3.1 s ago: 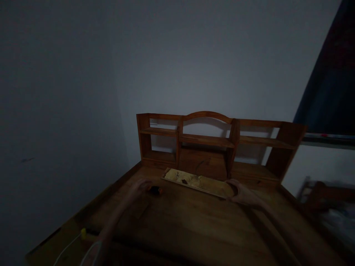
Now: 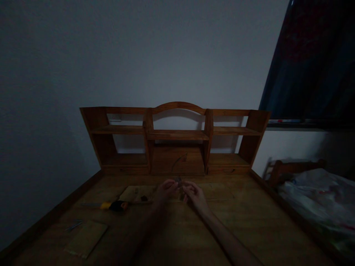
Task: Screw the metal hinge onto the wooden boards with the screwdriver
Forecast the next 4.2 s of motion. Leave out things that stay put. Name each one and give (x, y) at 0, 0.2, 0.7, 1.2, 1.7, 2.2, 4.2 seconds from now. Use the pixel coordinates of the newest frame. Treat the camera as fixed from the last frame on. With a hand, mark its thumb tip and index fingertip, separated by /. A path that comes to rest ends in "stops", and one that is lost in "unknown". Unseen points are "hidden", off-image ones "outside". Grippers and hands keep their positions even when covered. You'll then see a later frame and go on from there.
small metal hinge: (180, 183) (181, 186) (182, 187) (182, 188) (181, 190) (183, 188) (184, 192)
left hand: (178, 184)/(176, 184) (179, 187)/(177, 188) (177, 195)/(183, 189) (182, 192)/(178, 181) (178, 188)/(178, 188) (181, 192)/(179, 187) (180, 191)/(179, 187)

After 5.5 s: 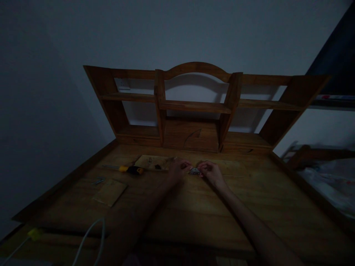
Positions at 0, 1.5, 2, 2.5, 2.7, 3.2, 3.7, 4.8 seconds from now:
small metal screw: hidden hidden hidden (170, 140) (190, 157) (194, 164) (192, 165) (190, 168)
right hand: (200, 168)/(199, 168) (104, 174)/(106, 170) (99, 174)/(100, 169) (170, 141)/(171, 137) (192, 156)/(193, 154) (195, 164)/(198, 162) (194, 165)/(196, 164) (192, 167)/(192, 169)

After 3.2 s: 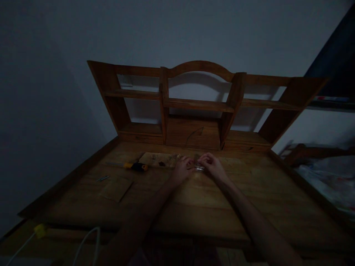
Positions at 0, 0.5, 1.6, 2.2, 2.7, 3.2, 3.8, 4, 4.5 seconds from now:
yellow and black screwdriver: (131, 166) (131, 166) (131, 166) (131, 166) (130, 166) (152, 130) (227, 132) (220, 135) (209, 140)
right hand: (199, 160)/(201, 159) (198, 162)/(200, 161) (196, 164)/(196, 165) (197, 144)/(197, 140) (136, 171)/(135, 167) (159, 134)/(162, 127) (230, 118)/(232, 121) (219, 125)/(222, 126) (208, 130)/(210, 132)

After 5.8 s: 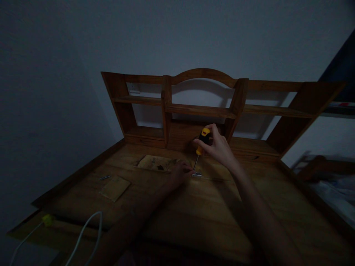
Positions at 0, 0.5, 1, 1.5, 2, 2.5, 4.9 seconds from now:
yellow and black screwdriver: (200, 148) (198, 148) (195, 149) (196, 147) (193, 148) (194, 148) (200, 150)
left hand: (195, 172)/(193, 171) (195, 172)/(193, 172) (194, 172)/(192, 172) (195, 163)/(197, 163) (189, 157)/(193, 159) (183, 154)/(188, 159) unknown
right hand: (196, 142)/(203, 132) (198, 140)/(201, 131) (198, 141)/(196, 130) (191, 138)/(195, 126) (190, 139)/(191, 128) (192, 134)/(195, 129) (198, 142)/(193, 127)

